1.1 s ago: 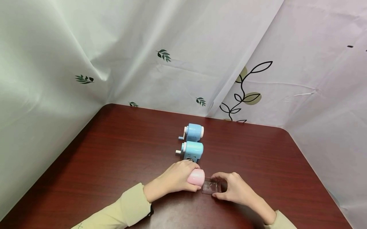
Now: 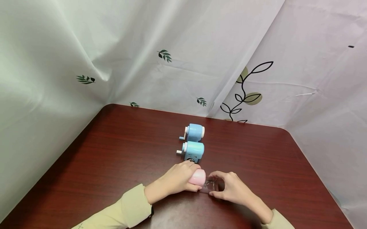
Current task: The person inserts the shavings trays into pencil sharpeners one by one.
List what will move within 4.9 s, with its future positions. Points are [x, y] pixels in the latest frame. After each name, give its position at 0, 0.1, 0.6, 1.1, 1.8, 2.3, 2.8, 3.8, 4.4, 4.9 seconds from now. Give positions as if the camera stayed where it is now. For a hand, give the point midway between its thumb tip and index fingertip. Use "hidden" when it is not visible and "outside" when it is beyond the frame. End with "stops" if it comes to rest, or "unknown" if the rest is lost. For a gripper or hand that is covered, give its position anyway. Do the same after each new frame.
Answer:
right hand: [207, 188] [207, 188] [204, 188] [201, 187] [199, 187] [198, 187] [199, 186] [198, 187] [197, 186] [196, 186]

